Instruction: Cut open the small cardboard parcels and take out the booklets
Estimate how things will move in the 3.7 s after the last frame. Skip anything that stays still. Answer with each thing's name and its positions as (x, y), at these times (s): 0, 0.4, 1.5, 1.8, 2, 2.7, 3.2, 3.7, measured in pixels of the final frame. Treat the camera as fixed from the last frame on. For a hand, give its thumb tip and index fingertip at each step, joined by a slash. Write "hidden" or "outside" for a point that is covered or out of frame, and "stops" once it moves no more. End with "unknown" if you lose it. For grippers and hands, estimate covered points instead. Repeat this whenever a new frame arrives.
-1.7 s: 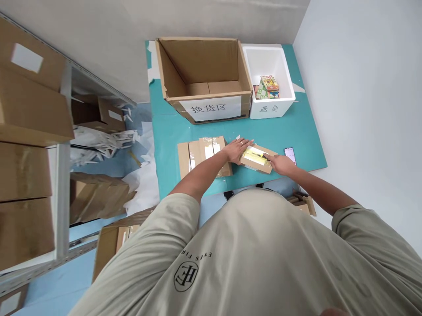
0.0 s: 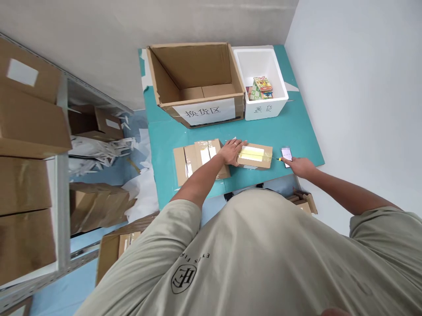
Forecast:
yellow and black utility knife: (283, 160) (290, 157) (278, 157) (275, 157) (275, 158) (275, 162) hidden hidden
left hand: (239, 166)/(246, 141) (236, 167)/(242, 141) (254, 164)/(258, 139) stops
right hand: (292, 166)/(280, 159) (292, 163)/(291, 155) unknown

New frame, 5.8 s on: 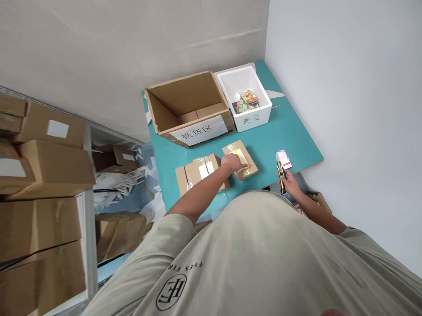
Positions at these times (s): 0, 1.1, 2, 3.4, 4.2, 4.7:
yellow and black utility knife: (281, 176) (267, 168) (269, 174) hidden (272, 180) (272, 180)
right hand: (278, 173)/(278, 170) (264, 172)/(264, 163) (263, 177)/(263, 169) (261, 169)/(260, 162) (256, 161)/(255, 164) unknown

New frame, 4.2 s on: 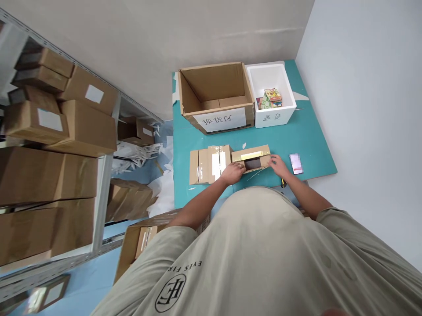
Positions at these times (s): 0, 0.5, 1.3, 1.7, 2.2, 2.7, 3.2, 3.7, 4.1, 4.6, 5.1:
small cardboard parcel with yellow tape and white labels: (251, 159) (251, 159) (252, 159) (252, 159) (250, 161) (252, 164) (252, 163) (253, 164) (253, 159) (253, 161) (251, 150)
left hand: (240, 173)/(244, 172) (244, 175)/(251, 169) (241, 163)/(239, 155) (241, 154)/(240, 150) (239, 148)/(237, 143) (238, 151)/(227, 141) (244, 161)/(235, 145) (237, 156)/(238, 156) (239, 149)/(233, 143) (246, 175)/(248, 174) (245, 152)/(244, 136)

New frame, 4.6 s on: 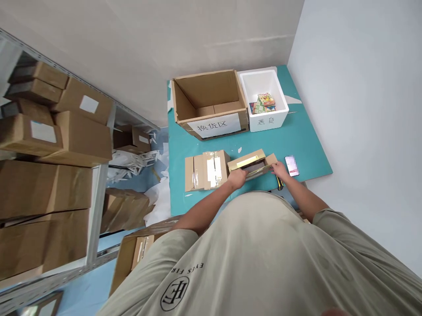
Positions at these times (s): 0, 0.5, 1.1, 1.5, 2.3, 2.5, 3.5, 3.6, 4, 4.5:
small cardboard parcel with yellow tape and white labels: (250, 165) (247, 154) (245, 154) (243, 154) (243, 154) (245, 153) stops
yellow and black utility knife: (279, 182) (279, 182) (277, 173) (277, 165) (280, 166) (282, 163) (269, 171) (274, 168) (278, 156) (273, 159)
left hand: (243, 179)/(245, 178) (242, 156)/(240, 140) (242, 173)/(241, 160) (240, 174)/(239, 161) (245, 170)/(240, 160) (249, 170)/(242, 160) (253, 165)/(248, 157) (252, 164)/(246, 155) (236, 171)/(245, 149) (238, 171)/(246, 149)
right hand: (270, 165)/(269, 165) (275, 166)/(278, 165) (276, 185)/(277, 179) (269, 175)/(269, 170) (265, 173)/(264, 173) (265, 169)/(265, 170) (254, 176)/(253, 176) (257, 173)/(257, 174) (261, 159)/(260, 161) (258, 165)/(256, 167)

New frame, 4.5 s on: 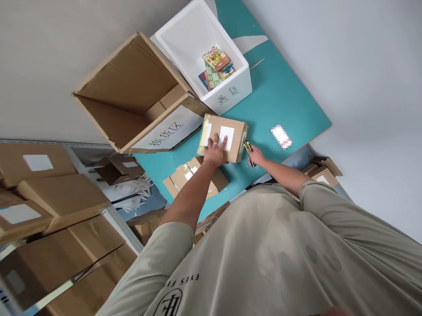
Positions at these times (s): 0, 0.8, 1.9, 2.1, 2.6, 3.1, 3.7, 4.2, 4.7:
small cardboard parcel with yellow tape and white labels: (223, 138) (224, 137) (230, 136) (230, 135) (230, 134) (227, 138) (225, 140) (222, 142) (217, 146)
yellow and black utility knife: (249, 151) (249, 170) (263, 166) (260, 168) (269, 164) (271, 152) stops
left hand: (228, 163)/(225, 136) (235, 161)/(226, 134) (253, 148)/(235, 131) (255, 148)/(235, 130) (253, 147)/(240, 128) (246, 162)/(248, 152) (251, 144)/(250, 131) (240, 155)/(238, 141) (229, 164)/(223, 151)
right hand: (246, 148)/(245, 149) (245, 169)/(247, 171) (258, 162)/(258, 163) (254, 167)/(255, 168) (267, 162)/(267, 162) (271, 156)/(272, 149) (269, 159)/(267, 150) (270, 160)/(272, 152) (271, 160)/(272, 154)

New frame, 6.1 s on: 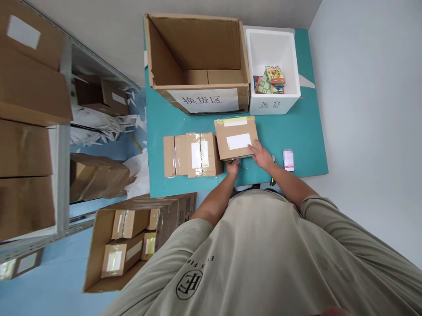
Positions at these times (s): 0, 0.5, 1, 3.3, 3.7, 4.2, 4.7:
right hand: (254, 156)/(248, 145) (255, 155)/(248, 145) (252, 157)/(250, 145) (256, 158)/(251, 147) (256, 159)/(251, 148) (256, 160)/(252, 148) (258, 159)/(257, 149)

